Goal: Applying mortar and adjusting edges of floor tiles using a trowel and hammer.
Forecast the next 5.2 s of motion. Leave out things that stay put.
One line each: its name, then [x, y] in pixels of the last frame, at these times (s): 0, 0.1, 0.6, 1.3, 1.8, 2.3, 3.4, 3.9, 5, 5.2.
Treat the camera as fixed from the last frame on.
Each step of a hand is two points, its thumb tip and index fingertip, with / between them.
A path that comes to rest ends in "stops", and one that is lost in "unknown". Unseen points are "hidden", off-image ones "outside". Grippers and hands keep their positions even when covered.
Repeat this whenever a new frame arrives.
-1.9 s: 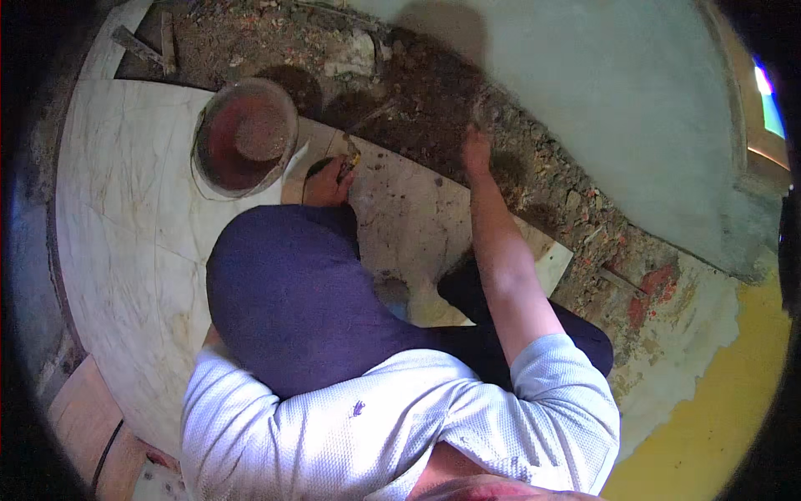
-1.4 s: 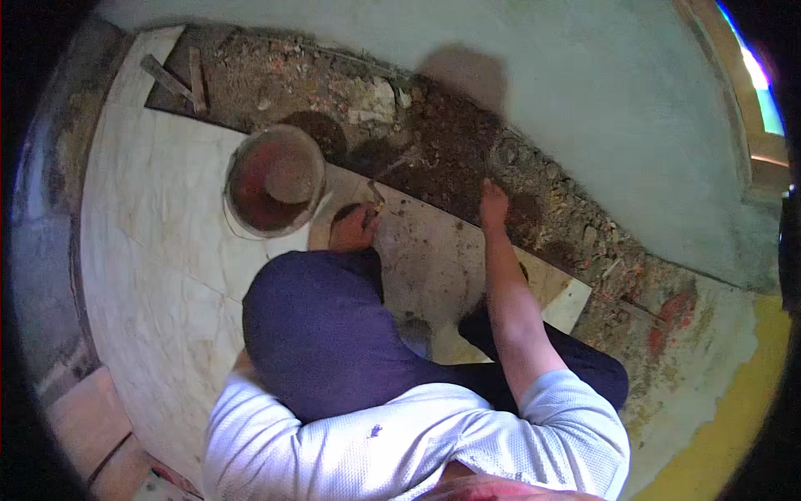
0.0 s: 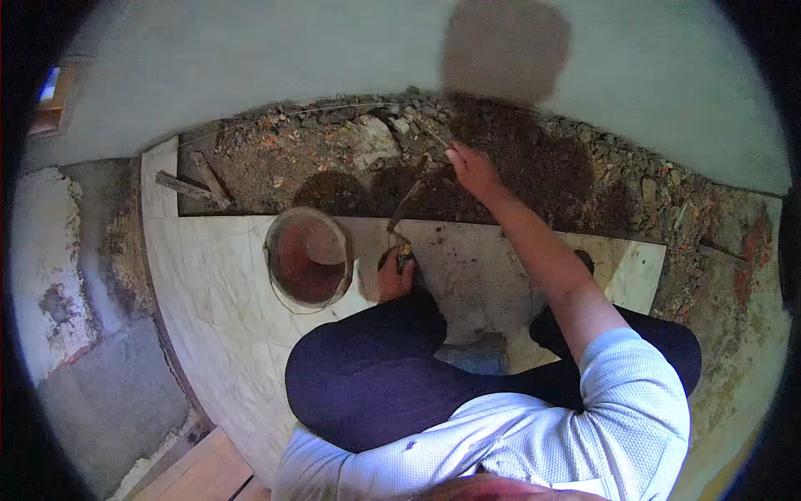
trowel with yellow and black handle: [399, 215] [407, 212] [398, 216] [399, 213] [408, 207] [399, 215] [392, 215] [402, 207] [425, 207] [434, 204]
small metal hammer: [429, 130] [450, 132] [433, 129] [433, 130] [456, 129] [424, 129] [415, 124] [434, 137] hidden hidden
left hand: [414, 260]/[399, 245] [416, 259]/[401, 245] [411, 260]/[396, 247] [411, 258]/[397, 246] [415, 257]/[401, 243] [411, 258]/[397, 246] [409, 258]/[394, 246] [416, 253]/[403, 240] [425, 324]/[426, 303] [429, 355]/[427, 334]
right hand: [456, 149]/[460, 151] [459, 143]/[465, 146] [449, 147]/[454, 147] [455, 150]/[459, 146] [464, 149]/[468, 147] [440, 149]/[445, 141] [436, 152]/[439, 142] [452, 148]/[454, 140] [427, 226]/[433, 218] [430, 222]/[439, 214]

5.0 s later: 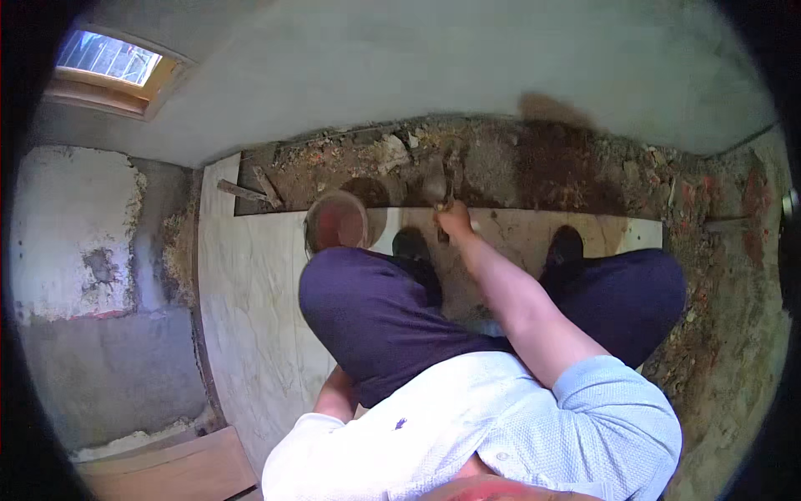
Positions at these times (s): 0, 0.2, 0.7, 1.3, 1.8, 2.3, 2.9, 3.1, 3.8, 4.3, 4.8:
trowel with yellow and black handle: [438, 198] [444, 193] [454, 186] [447, 172] [415, 179] [369, 171] [410, 149] [413, 148] [419, 184] stops
small metal hammer: hidden hidden [452, 176] [452, 176] [452, 176] [452, 176] [452, 176] [452, 176] [454, 170] [453, 158] [455, 150]
left hand: [433, 289]/[437, 274] [437, 324]/[438, 308] [480, 332]/[481, 321] [455, 270]/[457, 261] [404, 211]/[407, 205] [382, 192]/[382, 193] [412, 173]/[402, 161] [421, 174]/[414, 164] [426, 205]/[426, 199] [418, 199]/[422, 204] [421, 194]/[427, 199]
right hand: [440, 212]/[446, 207] [441, 207]/[449, 202] [459, 209]/[469, 207] [449, 184]/[459, 178] [410, 191]/[414, 188] [433, 196]/[433, 204] [467, 182]/[464, 187] [465, 181]/[464, 186] [460, 178]/[466, 174] [458, 168]/[466, 165] [464, 166]/[470, 161]

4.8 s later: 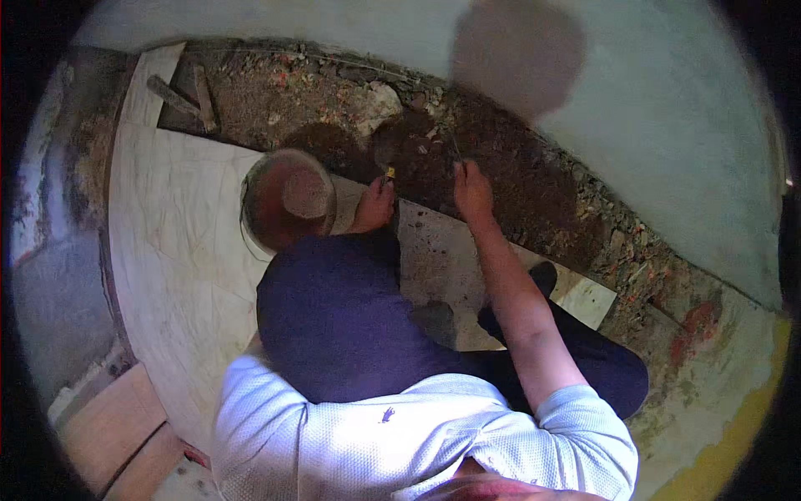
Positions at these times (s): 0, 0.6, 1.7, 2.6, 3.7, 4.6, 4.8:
trowel with yellow and black handle: [388, 163] [398, 159] [407, 159] [389, 162] [398, 158] [402, 162] [391, 162]
small metal hammer: [452, 142] [462, 146] [479, 167] [463, 154] [465, 153] [474, 168] [460, 149]
left hand: [393, 183]/[395, 187] [404, 181]/[394, 177] [410, 181]/[408, 181] [396, 184]/[389, 177] [403, 182]/[397, 175] [410, 182]/[404, 177] [393, 186]/[387, 180]
right hand: [458, 170]/[465, 163] [457, 167]/[464, 162] [474, 188]/[480, 179] [457, 182]/[461, 170] [461, 188]/[460, 170] [466, 186]/[474, 183] [454, 172]/[460, 169]

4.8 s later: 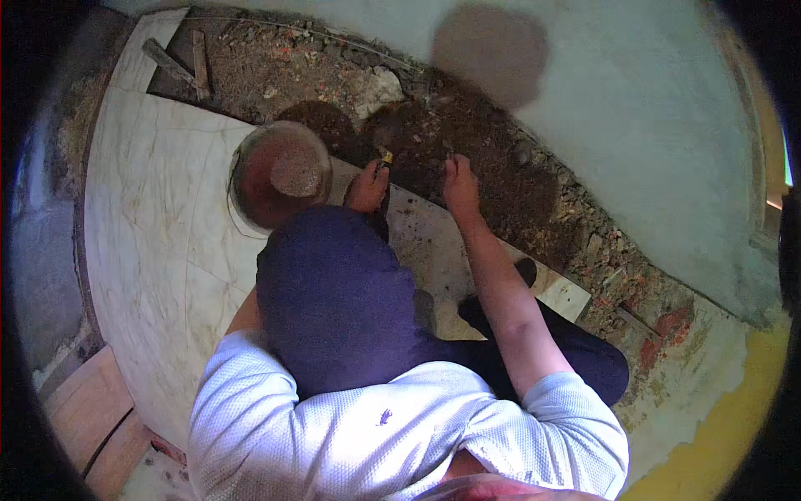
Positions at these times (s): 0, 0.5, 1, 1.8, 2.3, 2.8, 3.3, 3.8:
small metal hammer: [448, 143] [458, 155] [448, 143] [433, 99] [454, 108] [445, 104] [441, 104] [469, 158]
right hand: [449, 162]/[454, 160] [455, 175]/[460, 170] [448, 160]/[454, 155] [435, 127]/[439, 123] [454, 132]/[460, 129] [447, 129]/[449, 127] [444, 133]/[447, 131] [467, 178]/[468, 177]

